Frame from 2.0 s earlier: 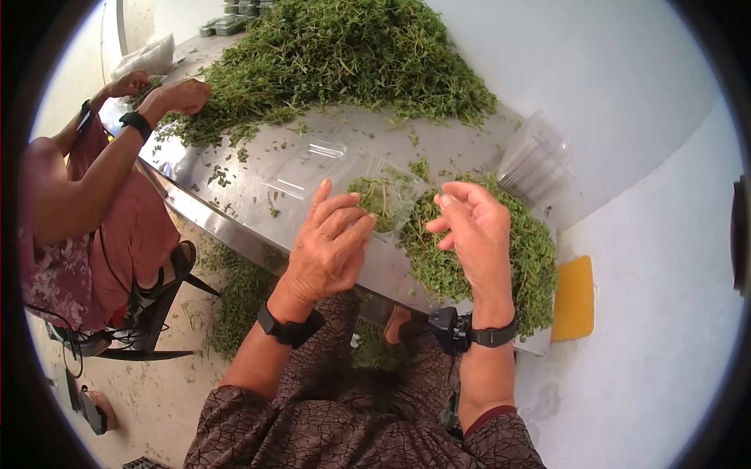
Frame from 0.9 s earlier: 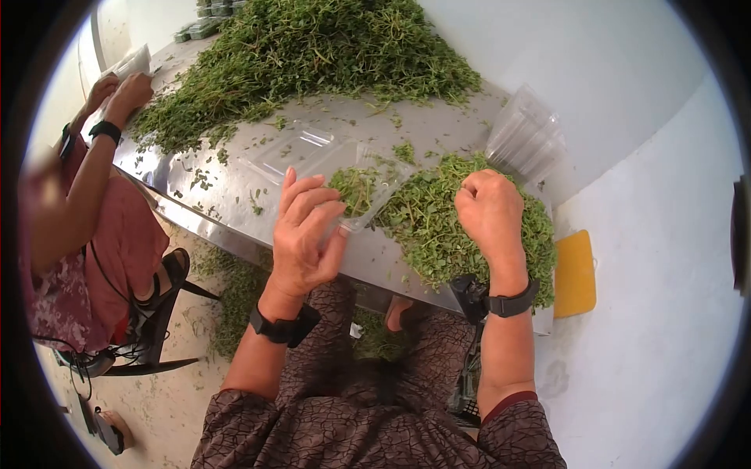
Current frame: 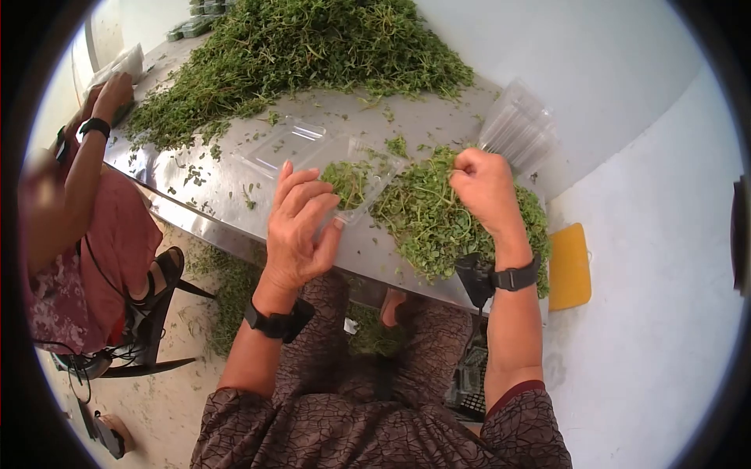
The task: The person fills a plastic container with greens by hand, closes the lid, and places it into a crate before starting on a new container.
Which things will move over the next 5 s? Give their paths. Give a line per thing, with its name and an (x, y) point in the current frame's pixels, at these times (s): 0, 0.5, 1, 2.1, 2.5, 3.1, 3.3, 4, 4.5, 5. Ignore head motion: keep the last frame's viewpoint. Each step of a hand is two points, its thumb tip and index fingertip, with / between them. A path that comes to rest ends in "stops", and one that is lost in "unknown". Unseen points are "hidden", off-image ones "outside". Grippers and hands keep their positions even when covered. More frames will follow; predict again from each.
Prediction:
small bunch of green sprigs: hidden hidden hidden hidden hidden hidden hidden hidden (438, 196) (441, 215)
left hand: (330, 221)/(335, 200) (329, 223)/(337, 200) (338, 229)/(343, 196) (347, 235)/(347, 204) (346, 235)/(339, 203) (354, 232)/(341, 195) (358, 234)/(349, 198) (414, 230)/(422, 202) (426, 204)/(427, 200) (429, 195)/(432, 199)
right hand: (456, 180)/(456, 179) (444, 205)/(451, 191) (447, 209)/(446, 215) (465, 162)/(453, 158) (423, 190)/(410, 186) (440, 258)/(434, 254) (442, 260)/(434, 258) (451, 260)/(446, 259) stops

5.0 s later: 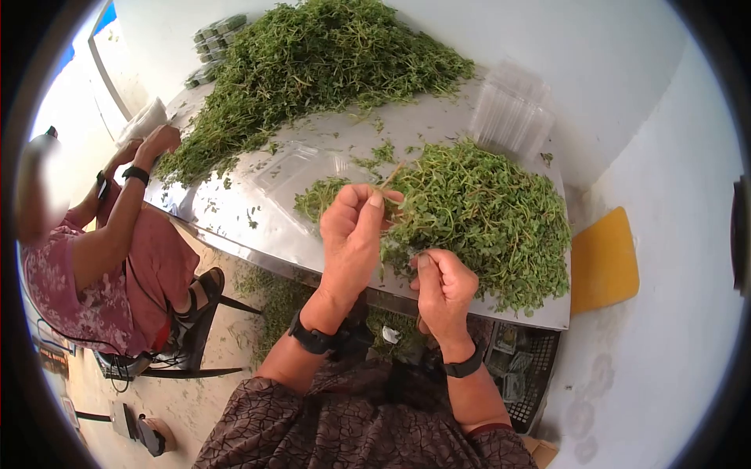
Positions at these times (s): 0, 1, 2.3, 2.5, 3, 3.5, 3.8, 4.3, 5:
left hand: (378, 194)/(386, 198) (328, 217)/(329, 196) (301, 242)/(310, 223) (295, 233)/(297, 205) (289, 225)/(286, 202) stops
right hand: (422, 258)/(419, 259) (421, 259)/(415, 259) (444, 250)/(438, 246) (462, 232)/(467, 221) (470, 201)/(472, 204) (471, 187)/(486, 189) (480, 193)/(491, 198) (481, 196)/(499, 203) (510, 177)/(524, 185)

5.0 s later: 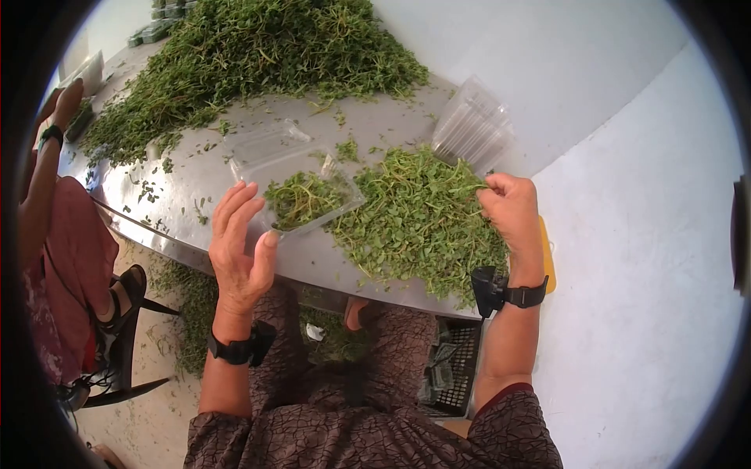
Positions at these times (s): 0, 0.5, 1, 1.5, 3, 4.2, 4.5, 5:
clear plastic clamshell container: (295, 177) (295, 177) (295, 177) (295, 177) (295, 177) (295, 177) (293, 182) (288, 194)
handful of green sprigs: (476, 188) (471, 197) (466, 206) (483, 191) (367, 272) (308, 198) hidden hidden
right hand: (483, 194)/(494, 202) (454, 215)/(464, 198) (468, 210)/(463, 198) (486, 192)/(480, 175) (379, 275)/(381, 261) (386, 278)/(379, 273) (377, 284)/(370, 278) unknown

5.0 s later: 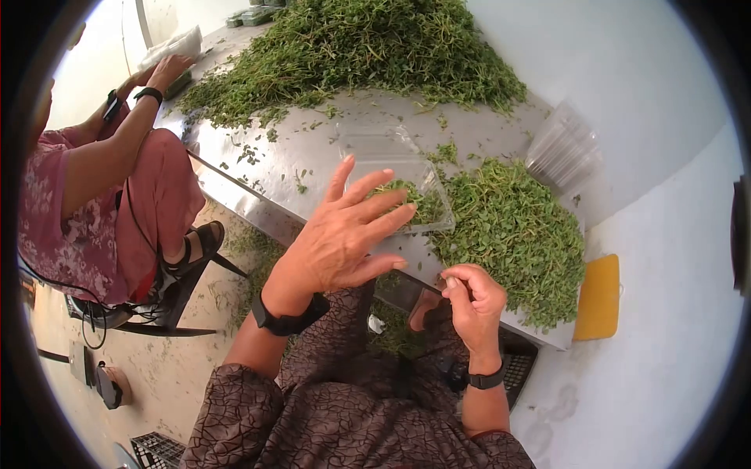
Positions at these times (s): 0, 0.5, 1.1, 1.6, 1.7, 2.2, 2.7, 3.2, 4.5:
left hand: (405, 261)/(401, 214) (398, 254)/(368, 221) (409, 254)/(395, 213) (330, 209)/(340, 176) (328, 202)/(343, 174) (311, 178)/(335, 164) (314, 180)/(334, 167) stops

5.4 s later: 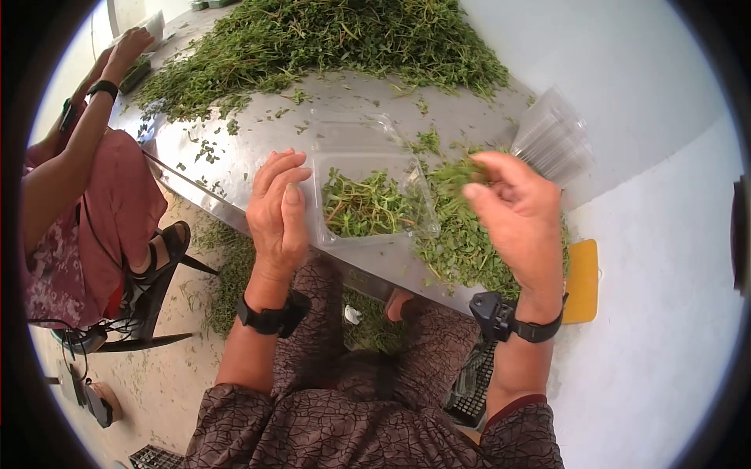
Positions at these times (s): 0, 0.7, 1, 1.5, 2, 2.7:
small bunch of green sprigs: (466, 172) (398, 200) hidden hidden hidden hidden
right hand: (477, 190)/(480, 164) (488, 245)/(499, 236) (506, 233)/(509, 237) (475, 200)/(468, 175) (479, 194)/(477, 190) (502, 203)/(502, 197)

